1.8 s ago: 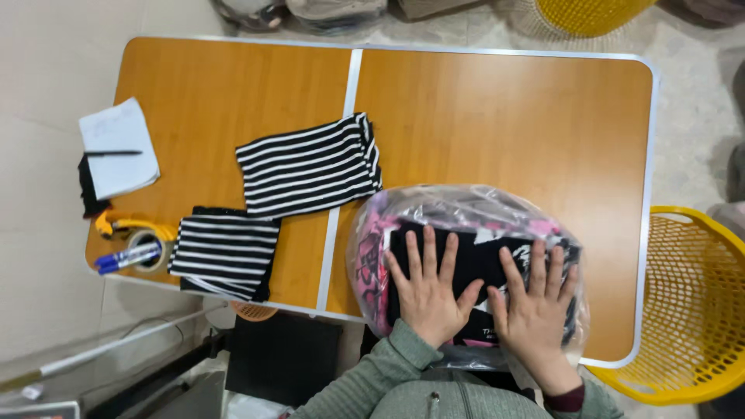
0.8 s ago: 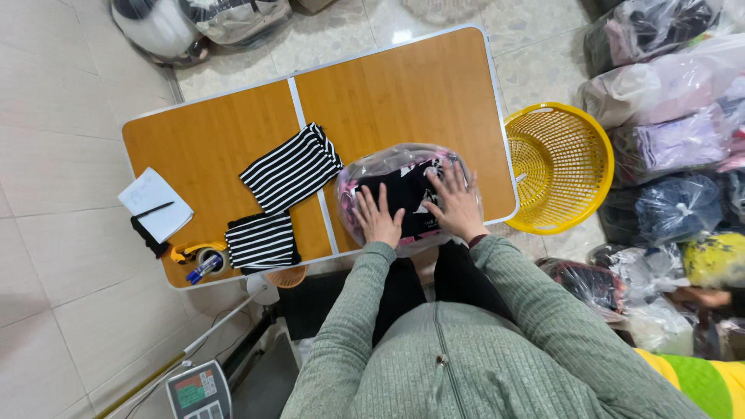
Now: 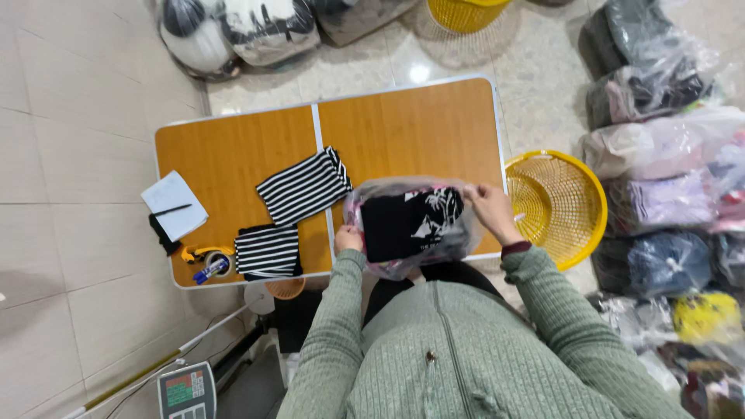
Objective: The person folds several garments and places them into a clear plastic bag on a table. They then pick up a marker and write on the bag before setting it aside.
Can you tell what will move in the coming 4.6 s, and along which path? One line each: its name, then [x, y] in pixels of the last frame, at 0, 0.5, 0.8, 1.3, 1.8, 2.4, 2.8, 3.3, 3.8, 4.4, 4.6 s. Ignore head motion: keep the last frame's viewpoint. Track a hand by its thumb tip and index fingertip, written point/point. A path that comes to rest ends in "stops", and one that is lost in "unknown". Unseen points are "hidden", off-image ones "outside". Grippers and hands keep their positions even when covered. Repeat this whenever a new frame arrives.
clear plastic bag of folded clothes: [413, 227] [415, 193] [428, 186] [423, 194] [425, 192] [414, 181] [412, 187] [409, 185] [421, 183] [406, 190] [404, 190]
left hand: [355, 224]/[355, 226] [336, 188]/[338, 188] [348, 180]/[347, 182] [375, 218]/[354, 197] [380, 212]/[364, 200] [355, 207]/[354, 207] [362, 188]/[364, 167] [338, 164]/[332, 165] [411, 194]/[422, 171] [437, 207]/[452, 187] [434, 213]/[449, 186]
right hand: [467, 188]/[472, 195] [468, 138]/[479, 151] [476, 142]/[488, 137] [386, 220]/[389, 172] [394, 210]/[393, 175] [392, 211]/[393, 172] [401, 210]/[396, 178] [403, 200]/[405, 171] [434, 160]/[455, 127] [449, 173]/[454, 135] [452, 150]/[455, 151]

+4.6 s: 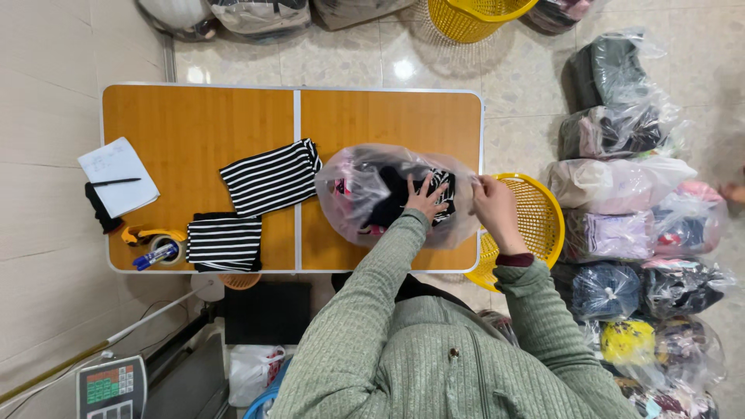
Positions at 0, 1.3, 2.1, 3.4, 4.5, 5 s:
clear plastic bag of folded clothes: [398, 196] [385, 206] [375, 179] stops
black and white striped folded garment: [223, 242] [223, 242] [223, 242] [204, 217] [181, 204] [316, 187]
left hand: [430, 230]/[449, 204] [375, 232]/[355, 204] [259, 223]/[230, 213] [195, 221]/[181, 217] [159, 218]/[158, 216] [290, 188]/[282, 167]
right hand: [472, 181]/[473, 180] [426, 212]/[435, 184] [287, 217]/[271, 197] [202, 212]/[224, 213] [192, 187]/[207, 178] [336, 176]/[337, 179]

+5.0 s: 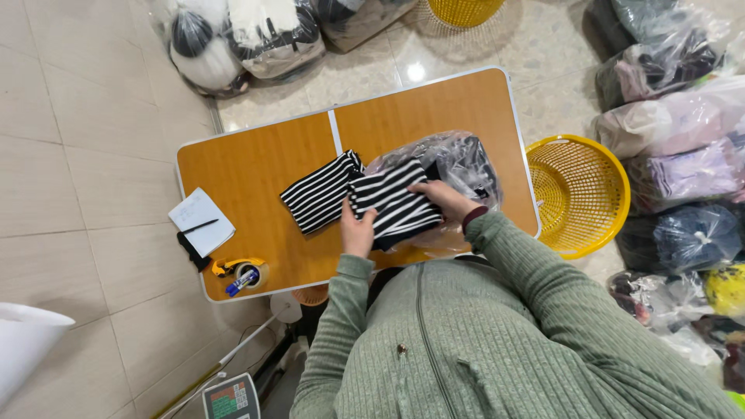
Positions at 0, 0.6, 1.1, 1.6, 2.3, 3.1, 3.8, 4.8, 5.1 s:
clear plastic bag of folded clothes: [448, 180] [448, 180] [448, 180] [435, 183] [433, 188] [434, 189] [434, 167] stops
black and white striped folded garment: [395, 204] [444, 187] [441, 180] [440, 179] [436, 182] [435, 185] [453, 154] stops
left hand: [373, 211]/[358, 194] [436, 199]/[414, 175] [429, 174]/[411, 166] [424, 188]/[403, 185] [417, 190]/[394, 186] [404, 175]/[375, 156] [452, 209]/[445, 184] [323, 235]/[299, 222] [302, 217]/[280, 208]
right hand: [411, 188]/[410, 192] [471, 173]/[482, 147] [470, 171]/[482, 156] [491, 196]/[491, 194] [493, 219]/[492, 216] [460, 168]/[462, 128] [455, 216]/[442, 180] [319, 226]/[305, 196] [309, 198]/[302, 167]

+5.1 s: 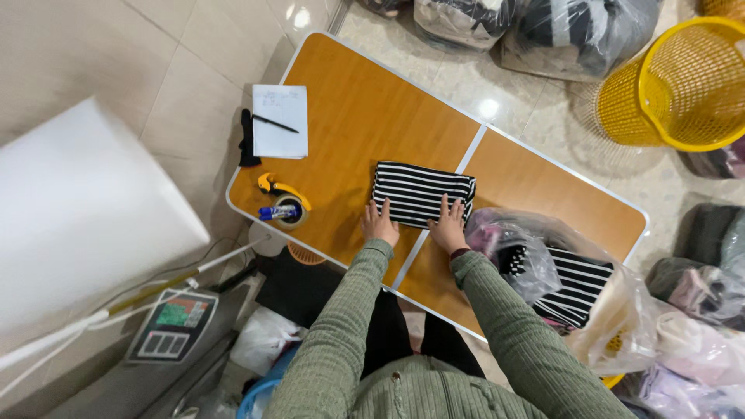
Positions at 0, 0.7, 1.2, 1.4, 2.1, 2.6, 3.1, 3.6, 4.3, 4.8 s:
black and white striped folded garment: [423, 194] [413, 192] [408, 196] [406, 191] [393, 258] [529, 295] [588, 346] [586, 298] [562, 288] [561, 292]
left hand: [397, 222]/[386, 195] [387, 223]/[396, 179] [382, 200]/[391, 180] [385, 194]/[395, 175] [360, 262]/[369, 245] [491, 303]/[508, 276] [562, 326]/[575, 307] [562, 287]/[588, 280] [507, 302]/[545, 287] [510, 311]/[545, 290]
right hand: [424, 217]/[447, 186] [431, 203]/[463, 178] [432, 210]/[429, 188] [428, 204]/[425, 184] [424, 254]/[421, 247] [576, 304]/[569, 279] [648, 354]/[644, 339] [623, 316]/[620, 295] [587, 333]/[587, 304] [570, 344]/[583, 311]

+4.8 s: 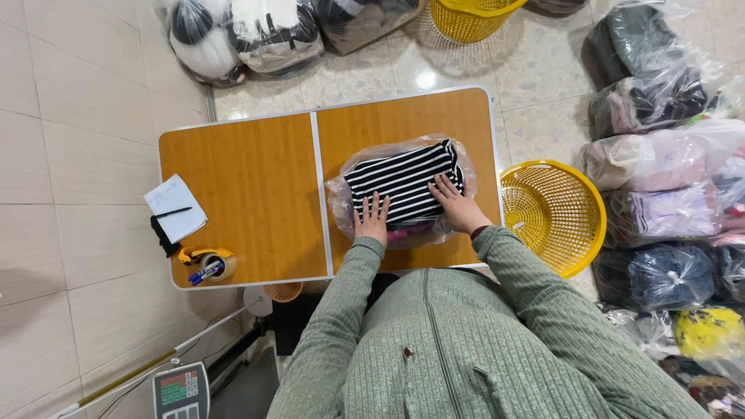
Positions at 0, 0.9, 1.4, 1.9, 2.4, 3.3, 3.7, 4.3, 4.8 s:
clear plastic bag of folded clothes: [402, 192] [401, 192] [383, 208] [397, 210] [390, 216] [373, 197] [390, 211] [396, 211] [388, 207]
black and white striped folded garment: [404, 183] [394, 186] [383, 204] [383, 208] [383, 211] [369, 194] [384, 213] [403, 214] [390, 202]
left hand: [378, 226]/[388, 191] [440, 211]/[438, 186] [428, 235]/[418, 198] [350, 214]/[326, 208] [317, 218]/[318, 218] [327, 235]/[325, 223] [314, 214]/[318, 216] [378, 219]/[389, 203] [448, 213]/[457, 190]
right hand: [444, 215]/[430, 184] [477, 171]/[474, 170] [418, 203]/[426, 172] [384, 244]/[363, 213] [373, 247]/[367, 221] [409, 195]/[421, 162] [451, 209]/[452, 204] [457, 207]/[469, 215] [462, 212]/[463, 212]

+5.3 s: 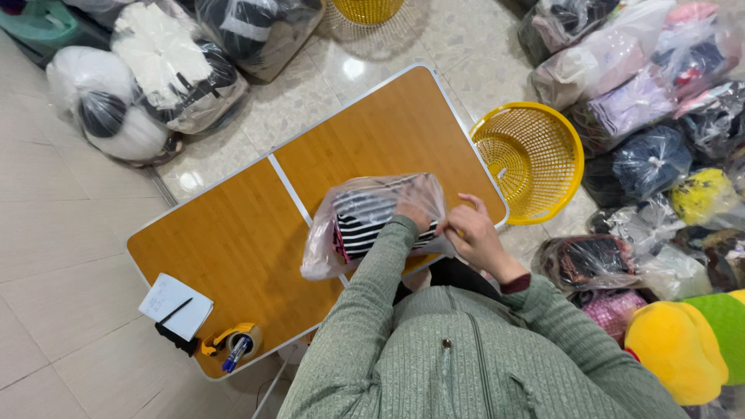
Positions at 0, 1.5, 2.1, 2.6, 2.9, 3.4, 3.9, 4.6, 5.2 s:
clear plastic bag of folded clothes: [372, 225] [375, 241] [372, 245] [373, 264] [362, 289] [287, 335] [267, 320] [213, 362] [228, 350]
black and white striped folded garment: [370, 219] [383, 230] [376, 238] [375, 261] [358, 282] [277, 333] [263, 316] [205, 354] [219, 344]
left hand: [432, 213]/[434, 192] [352, 258]/[341, 236] [331, 296]/[322, 277] [311, 305]/[310, 302] [283, 324]/[284, 322] [223, 390]/[225, 384] [280, 381]/[279, 377] [201, 401]/[205, 401] [199, 402]/[207, 396]
right hand: [444, 229]/[443, 232] [420, 270]/[423, 252] [418, 257]/[403, 226] [422, 234]/[403, 220] [380, 222]/[363, 222] [288, 263]/[268, 275] [316, 284]/[302, 277] [219, 402]/[192, 415] [233, 401]/[230, 390]

